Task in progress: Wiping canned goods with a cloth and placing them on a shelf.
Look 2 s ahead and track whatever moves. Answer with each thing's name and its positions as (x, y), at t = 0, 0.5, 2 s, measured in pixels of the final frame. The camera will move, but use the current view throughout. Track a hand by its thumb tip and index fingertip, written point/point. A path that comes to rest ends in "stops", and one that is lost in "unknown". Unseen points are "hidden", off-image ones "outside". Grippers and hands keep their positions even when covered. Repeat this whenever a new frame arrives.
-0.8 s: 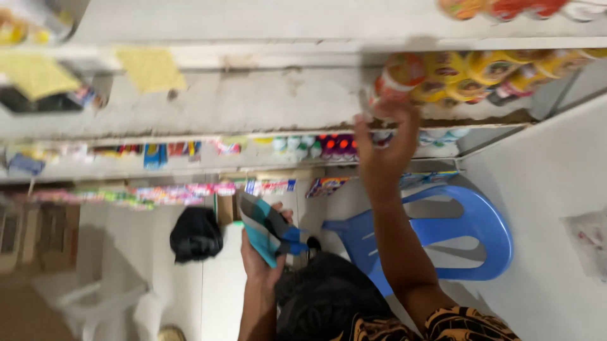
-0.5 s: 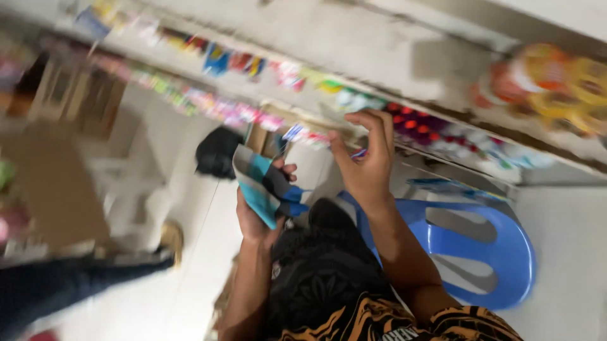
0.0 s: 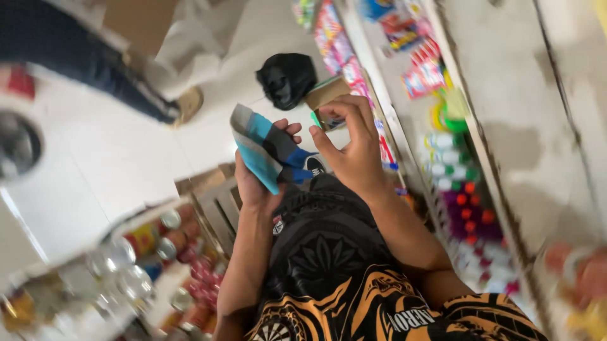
blue and grey striped cloth: (266, 150) (93, 248) outside
left hand: (242, 140)/(284, 121) (64, 262)/(76, 224) outside/(24, 338)
right hand: (309, 125)/(321, 109) (63, 242)/(46, 228) outside

